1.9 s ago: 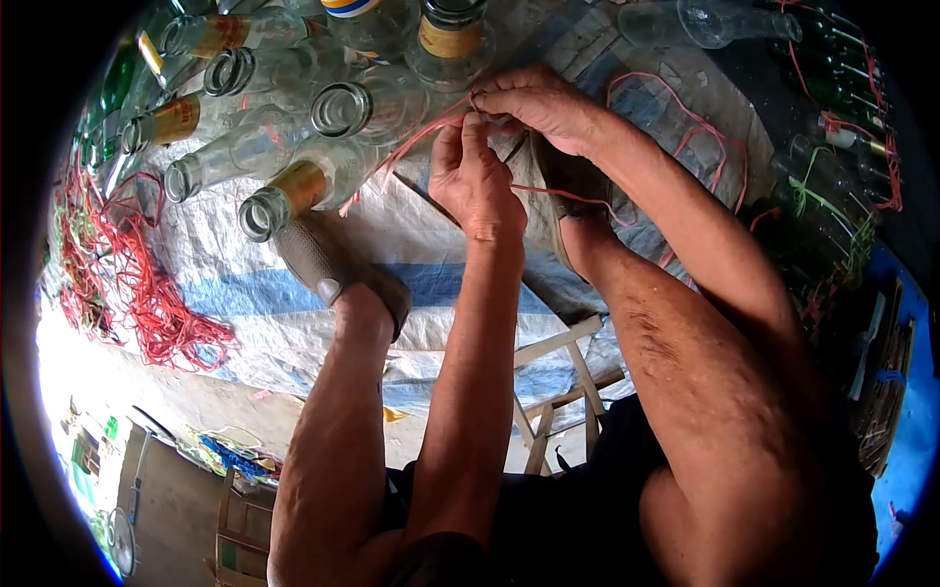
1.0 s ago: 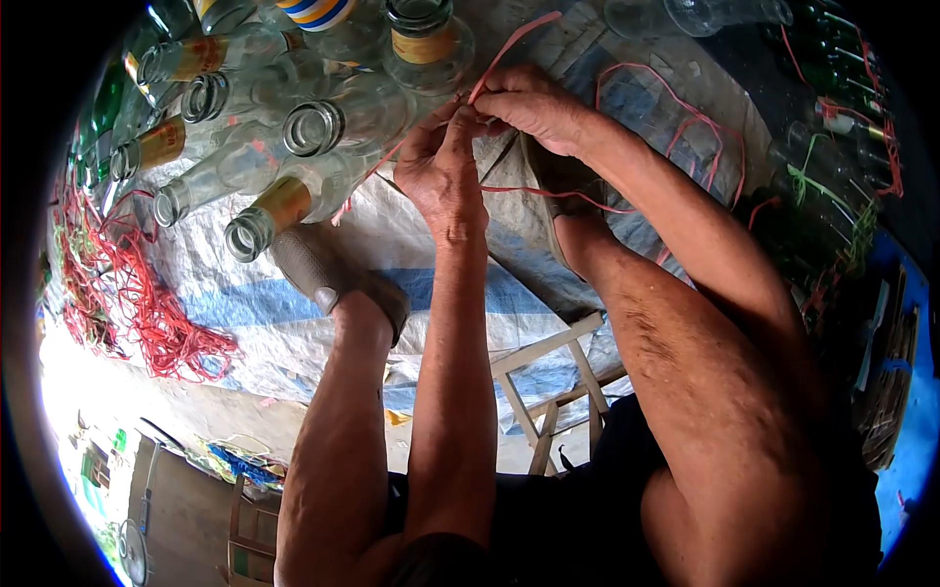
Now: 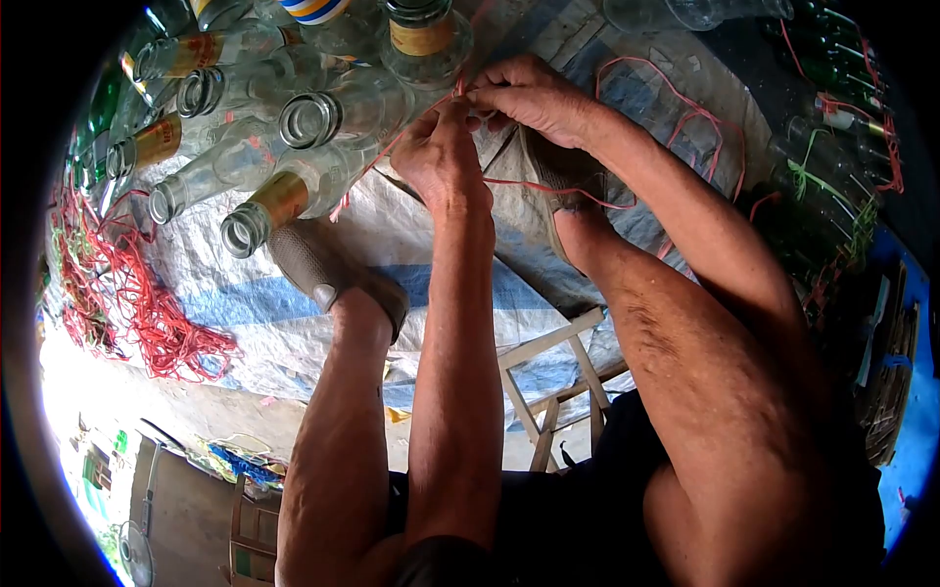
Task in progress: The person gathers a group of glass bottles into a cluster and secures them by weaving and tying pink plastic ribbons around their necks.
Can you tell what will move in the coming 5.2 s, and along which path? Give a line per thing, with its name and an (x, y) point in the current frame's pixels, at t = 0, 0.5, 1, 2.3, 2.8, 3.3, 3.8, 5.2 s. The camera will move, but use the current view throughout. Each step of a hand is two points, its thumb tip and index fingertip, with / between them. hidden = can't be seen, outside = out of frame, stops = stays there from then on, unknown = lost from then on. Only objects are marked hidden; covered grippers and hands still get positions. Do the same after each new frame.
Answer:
pink plastic ribbon: (460, 94) (457, 92) (461, 86) (484, 93) (476, 94) (479, 89) (478, 84) (375, 308)
left hand: (458, 100)/(466, 104) (455, 101)/(462, 103) (456, 86)/(457, 88) (463, 95)/(463, 97) (461, 95)/(462, 96) (460, 93)/(452, 95) (440, 104)/(433, 101) (410, 178)/(385, 170)
right hand: (464, 95)/(462, 106) (473, 91)/(471, 92) (469, 89)/(452, 93) (466, 93)/(462, 104) (477, 96)/(468, 108) (468, 83)/(470, 98) (469, 68)/(457, 78) (557, 120)/(543, 116)

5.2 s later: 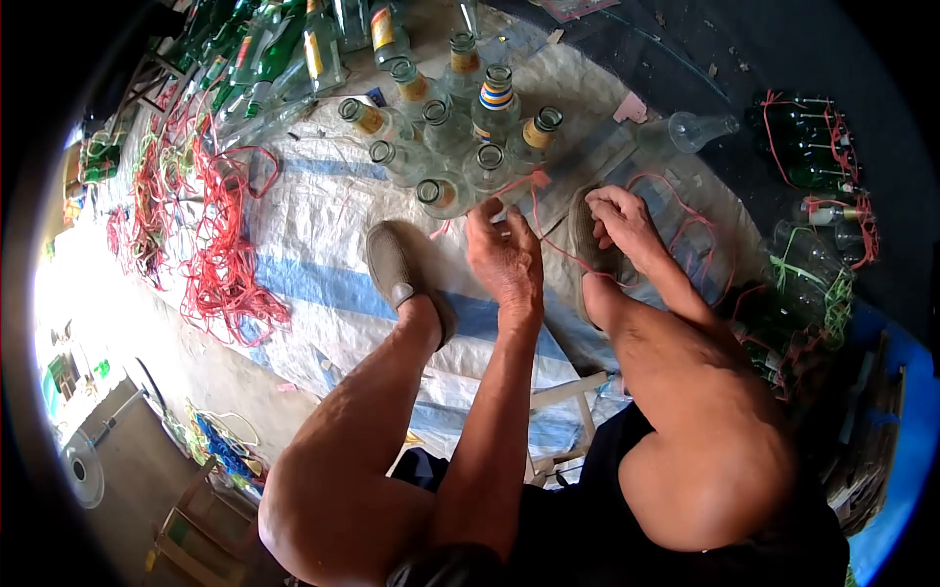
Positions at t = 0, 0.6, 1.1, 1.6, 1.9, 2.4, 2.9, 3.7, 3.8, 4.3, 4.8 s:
left hand: (513, 210)/(497, 204) (513, 158)/(477, 145) (513, 168)/(487, 157) (516, 166)/(491, 157) (520, 169)/(497, 159) (519, 170)/(495, 158) (518, 172)/(492, 158) (522, 180)/(500, 158) (526, 176)/(503, 158) (529, 169)/(506, 160) (526, 169)/(499, 157)
right hand: (594, 202)/(586, 201) (615, 137)/(608, 128) (409, 72)/(390, 49) (405, 81)/(404, 64) (396, 76)/(392, 61) (401, 75)/(392, 57) (429, 131)/(418, 105) (433, 105)/(424, 92) (437, 118)/(430, 96) (664, 82)/(678, 63) (700, 114)/(716, 121)

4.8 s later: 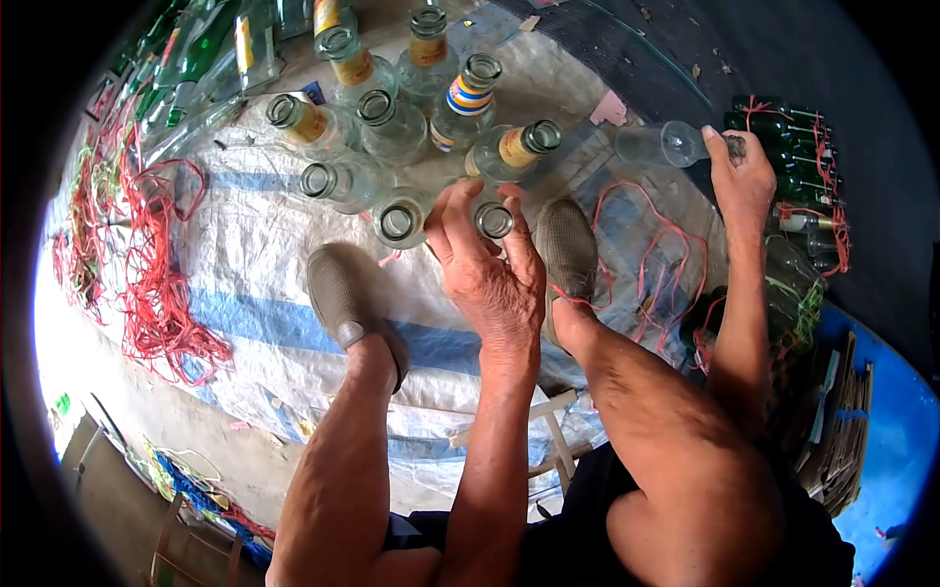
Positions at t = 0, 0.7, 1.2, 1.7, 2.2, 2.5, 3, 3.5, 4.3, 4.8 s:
clear unlabeled glass bottle: (670, 144) (752, 137) (552, 132) (462, 145) (444, 137) (423, 150) (419, 148) (419, 165) (413, 168) (414, 171)
left hand: (511, 201)/(475, 183) (506, 207)/(456, 193) (504, 213)/(457, 201) (503, 215)/(458, 202) (501, 234)/(462, 206) (511, 238)/(476, 213) (506, 241)/(473, 216) (494, 233)/(457, 209) stops

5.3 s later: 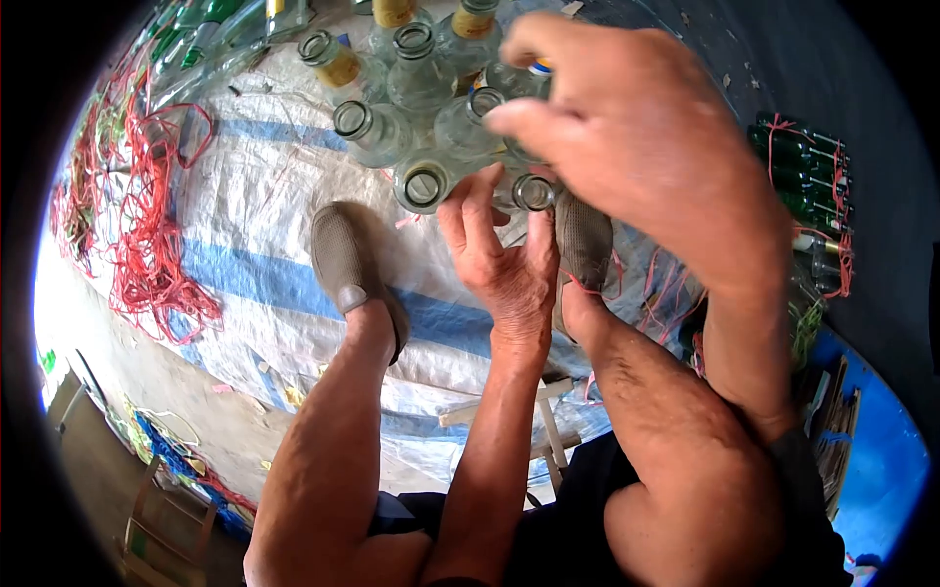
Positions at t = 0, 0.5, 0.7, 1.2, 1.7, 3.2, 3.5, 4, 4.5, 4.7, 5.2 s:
pink plastic ribbon: (654, 286) (654, 286) (608, 225) (684, 178) (671, 159) (633, 103) (675, 118) (684, 135) (692, 142) (692, 145) (665, 148)
left hand: (533, 201)/(499, 170) (522, 218)/(489, 201) (526, 231)/(513, 234) (577, 215)/(559, 167) (620, 194)/(549, 142) (586, 142)/(564, 105) (590, 146)/(563, 107) (591, 148)/(556, 105) (591, 177)/(563, 123) (592, 196)/(581, 149) (603, 204)/(622, 173)
right hand: (518, 99)/(547, 86) (549, 260)/(559, 243) (548, 243)/(555, 251) (612, 205)/(617, 212) (634, 183)/(638, 185) (603, 92)/(627, 108) (618, 122)/(629, 138) (621, 154)/(621, 145) (619, 169)/(616, 157) (620, 173)/(619, 161) (628, 210)/(634, 210)

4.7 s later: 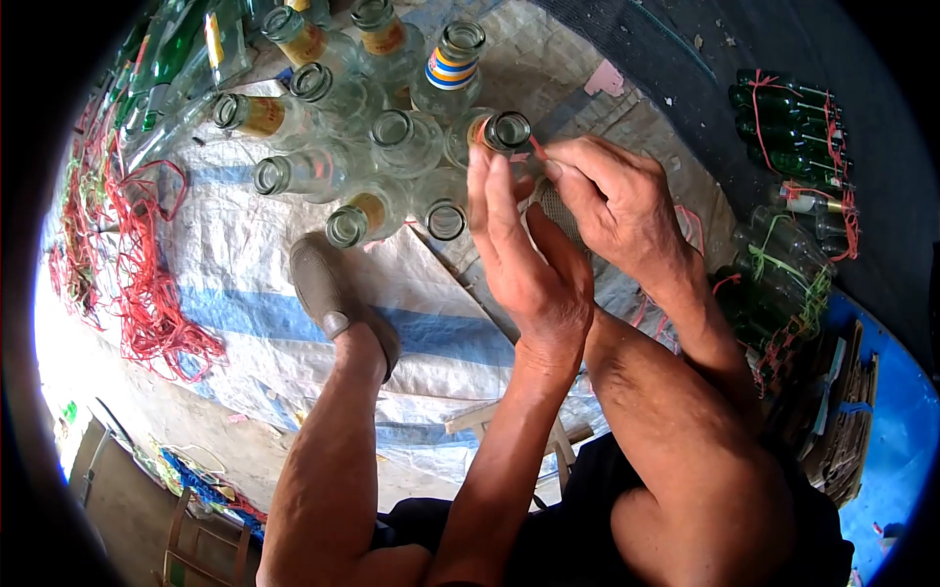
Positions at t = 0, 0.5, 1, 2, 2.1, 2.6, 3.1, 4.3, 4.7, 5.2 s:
pink plastic ribbon: (538, 150) (538, 158) (563, 215) (611, 208) (611, 195) (301, 138) (282, 225) (284, 202) (270, 187) (288, 199)
left hand: (530, 200)/(499, 155) (548, 206)/(557, 169) (549, 209)/(538, 195) (494, 242)/(502, 231) (488, 244)/(503, 231) (443, 261)/(479, 244) (414, 269)/(459, 249) (388, 259)/(439, 250) (386, 254)/(436, 252) (375, 244)/(421, 247)
right hand: (561, 168)/(556, 156) (577, 207)/(582, 207) (592, 222)/(598, 218) (751, 149)/(757, 160) (748, 125)/(756, 136) outside (191, 142)/(210, 100) (223, 86)/(225, 52) (244, 41)/(277, 8) outside

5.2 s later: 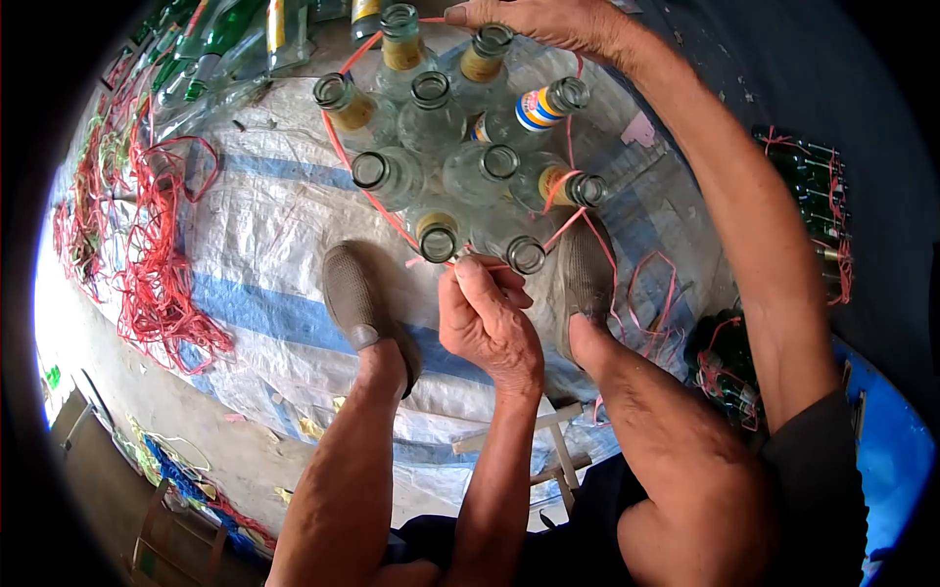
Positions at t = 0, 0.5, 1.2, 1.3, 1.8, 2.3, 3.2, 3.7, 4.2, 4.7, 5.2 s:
pink plastic ribbon: (374, 203) (385, 212) (598, 123) (600, 132) (608, 151) (602, 159) (596, 176) (591, 183) (586, 229) (571, 228) (446, 258)
left hand: (460, 262)/(496, 270) (527, 283)/(552, 273) (599, 211)/(539, 174) (599, 202)/(543, 166) (589, 199)/(552, 168) (589, 197)/(562, 169) (575, 211)/(551, 175) (570, 209)/(547, 175) (571, 210)/(547, 178) (575, 218)/(550, 179) (583, 236)/(564, 199)
right hand: (455, 14)/(495, 28) (554, 54)/(555, 63) (619, 140)/(614, 150) (621, 150)/(621, 160) (628, 179)/(627, 186) (631, 197)/(625, 198) (612, 217)/(627, 227) (602, 235)/(610, 233) (598, 273)/(614, 279) (588, 275)/(594, 272) (571, 266)/(567, 256)

